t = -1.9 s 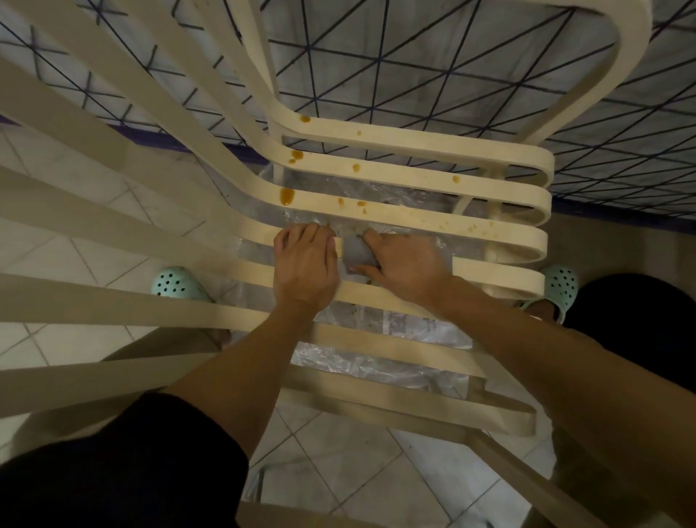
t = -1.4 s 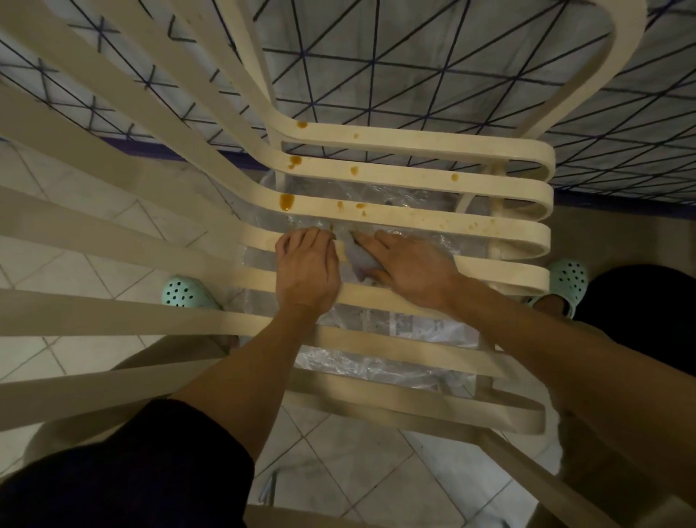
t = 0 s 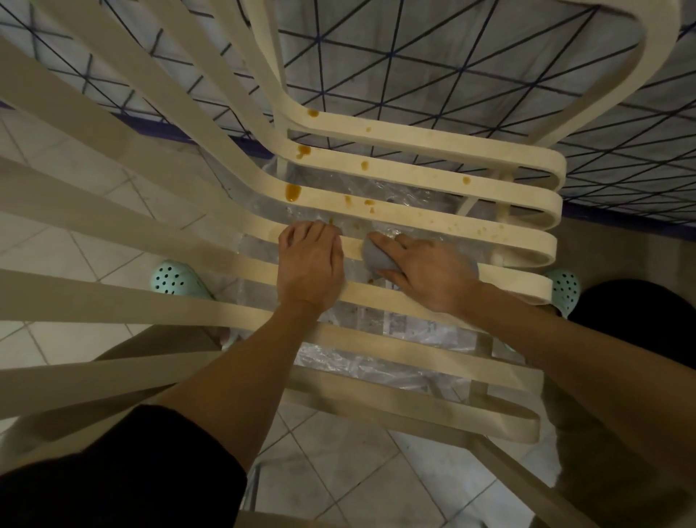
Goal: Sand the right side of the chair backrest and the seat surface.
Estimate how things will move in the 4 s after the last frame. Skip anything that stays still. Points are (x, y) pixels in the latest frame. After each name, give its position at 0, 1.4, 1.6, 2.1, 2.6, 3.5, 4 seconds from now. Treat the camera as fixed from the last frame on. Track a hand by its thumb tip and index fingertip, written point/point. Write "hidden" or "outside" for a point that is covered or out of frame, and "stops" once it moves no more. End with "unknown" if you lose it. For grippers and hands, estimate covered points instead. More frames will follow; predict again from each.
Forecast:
gray sandpaper sheet: (391, 256) (370, 251) (424, 264) (402, 256) (350, 242) (520, 202) (505, 224)
left hand: (332, 236)/(333, 240) (359, 246)/(349, 251) (425, 262)/(405, 259) (397, 257)/(394, 247) (345, 242)/(333, 240) (503, 208)/(514, 189) (484, 238)/(506, 225)
right hand: (380, 265)/(371, 227) (462, 267)/(467, 274) (468, 271)/(468, 272) stops

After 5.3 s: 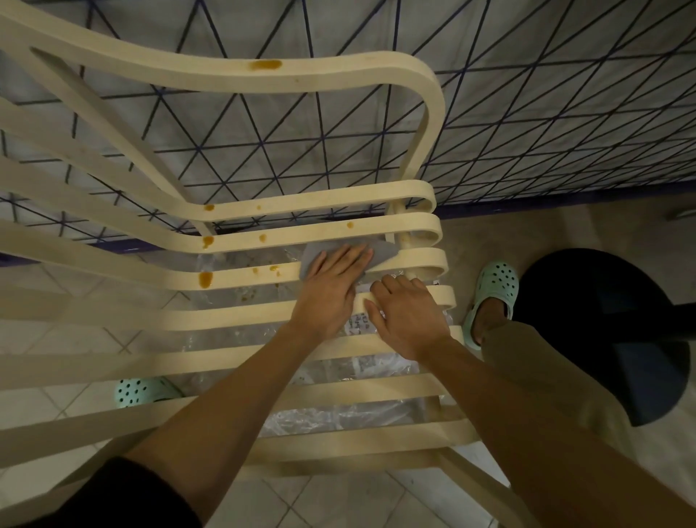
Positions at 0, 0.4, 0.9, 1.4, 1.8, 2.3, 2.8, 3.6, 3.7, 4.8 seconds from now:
gray sandpaper sheet: (346, 256) (347, 256) (309, 260) (300, 264) (289, 268) (281, 266) (263, 273) (204, 266) (205, 265) (250, 260)
left hand: (351, 281)/(369, 251) (343, 281)/(366, 252) (323, 281)/(335, 248) (311, 285)/(324, 253) (311, 275)/(312, 245) (286, 293)/(308, 258) (302, 279)/(279, 248) (197, 287)/(209, 262) (220, 294)/(209, 261) (260, 291)/(266, 255)

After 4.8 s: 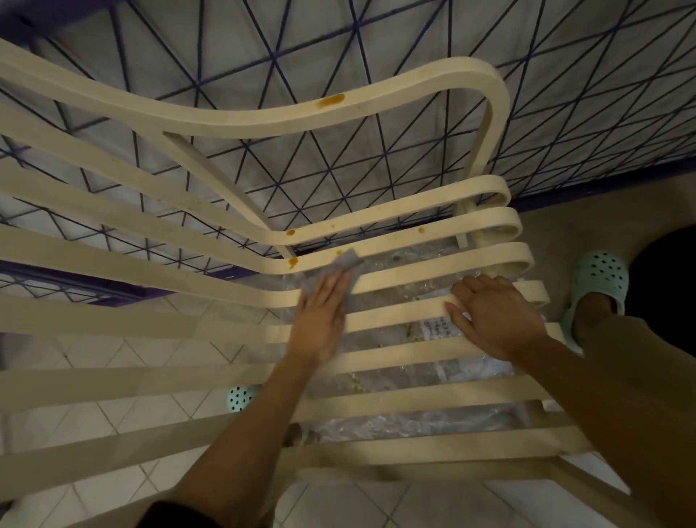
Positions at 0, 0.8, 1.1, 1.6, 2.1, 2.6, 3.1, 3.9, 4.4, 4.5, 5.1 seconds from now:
gray sandpaper sheet: (332, 278) (399, 268) (437, 257) (357, 276) (313, 290) (374, 280) (393, 274) (389, 272) (293, 293) (298, 286) (273, 337)
left hand: (344, 305)/(346, 271) (427, 267)/(421, 252) (463, 274)/(459, 243) (353, 303)/(373, 266) (343, 293)/(324, 269) (414, 285)/(391, 254) (437, 281)/(421, 248) (416, 285)/(419, 249) (294, 306)/(316, 273) (295, 307)/(310, 278) (235, 278)/(266, 289)
right hand: (453, 302)/(462, 300) (452, 301)/(461, 301) (455, 306)/(464, 302) (453, 303)/(460, 298) (452, 301)/(459, 299) (452, 301)/(462, 299) (453, 301)/(462, 300) (452, 297)/(461, 296) (453, 298)/(455, 293) (453, 300)/(455, 295) (250, 304)/(236, 305)

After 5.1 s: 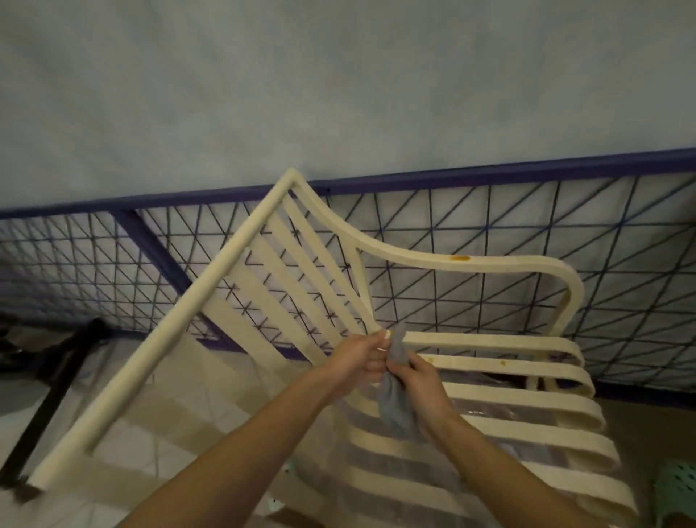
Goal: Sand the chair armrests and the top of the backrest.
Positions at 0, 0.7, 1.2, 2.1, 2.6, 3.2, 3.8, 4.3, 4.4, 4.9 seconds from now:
gray sandpaper sheet: (396, 386) (281, 278) (300, 302) (317, 320) (314, 320) (356, 369) (381, 385) (392, 381) (388, 382) (334, 339)
left hand: (389, 338)/(401, 353) (266, 210)/(267, 200) (265, 217)/(264, 199) (278, 244)/(269, 191) (283, 247)/(274, 189) (276, 254)/(279, 211) (276, 251)/(273, 214) (283, 244)/(276, 214) (286, 242)/(276, 214) (299, 214)/(281, 192)
right hand: (388, 359)/(378, 357) (275, 247)/(267, 241) (273, 286)/(296, 264) (289, 310)/(314, 286) (291, 292)/(309, 280) (333, 327)/(340, 325) (359, 383)/(367, 359) (377, 398)/(378, 361) (364, 396)/(366, 363) (321, 352)/(326, 312)

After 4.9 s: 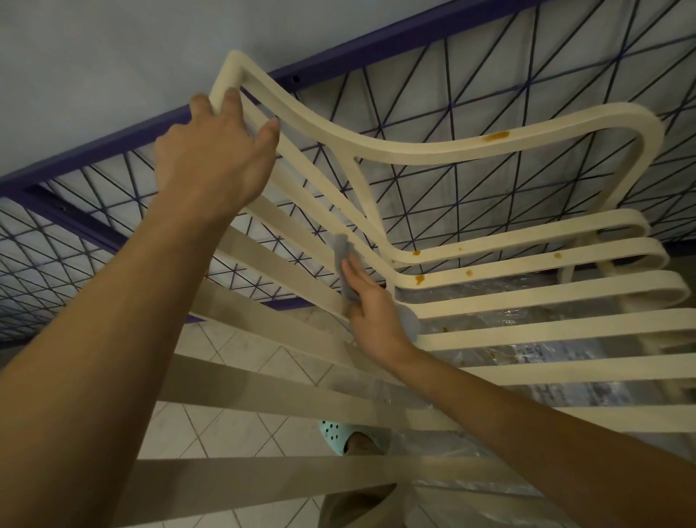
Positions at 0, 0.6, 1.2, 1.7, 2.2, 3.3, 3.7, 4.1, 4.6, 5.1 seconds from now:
gray sandpaper sheet: (364, 285) (294, 232) (251, 165) (260, 164) (266, 185) (321, 230) (287, 198) (333, 234) (359, 252) (307, 210)
left hand: (275, 116)/(235, 90) (212, 123)/(213, 83) (221, 88)/(229, 107) (229, 87)/(227, 91) (231, 87)/(226, 85) (232, 171)/(225, 122) (236, 165)/(226, 117) (239, 170)/(229, 122) (246, 167)/(230, 124) (240, 168)/(230, 123)
right hand: (352, 305)/(345, 254) (303, 265)/(281, 208) (272, 129)/(272, 95) (256, 162)/(254, 143) (228, 163)/(241, 130) (293, 220)/(306, 195) (262, 210)/(266, 176) (317, 244)/(321, 214) (340, 251)/(349, 235) (271, 198)/(284, 172)

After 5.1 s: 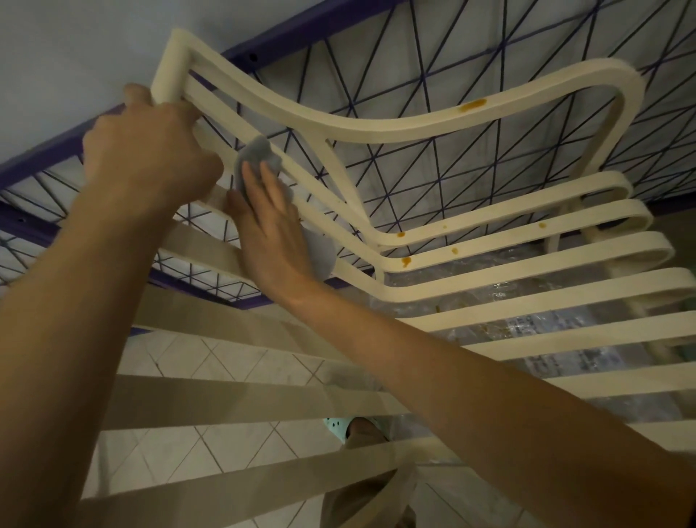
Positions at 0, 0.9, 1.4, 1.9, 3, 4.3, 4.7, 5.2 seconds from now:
gray sandpaper sheet: (277, 201) (352, 245) (374, 262) (406, 271) (407, 266) (427, 264) (460, 258) (505, 243)
left hand: (199, 162)/(182, 113) (208, 165)/(184, 110) (206, 169)/(184, 114) (208, 164)/(183, 110) (209, 157)/(182, 112) (219, 164)/(190, 119) (259, 163)/(249, 102) (377, 237)/(375, 222)
right hand: (236, 192)/(249, 163) (347, 263)/(344, 227) (379, 287)/(367, 240) (403, 290)/(390, 255) (389, 289)/(394, 267) (419, 289)/(405, 257) (455, 274)/(438, 255) (508, 263)/(484, 238)

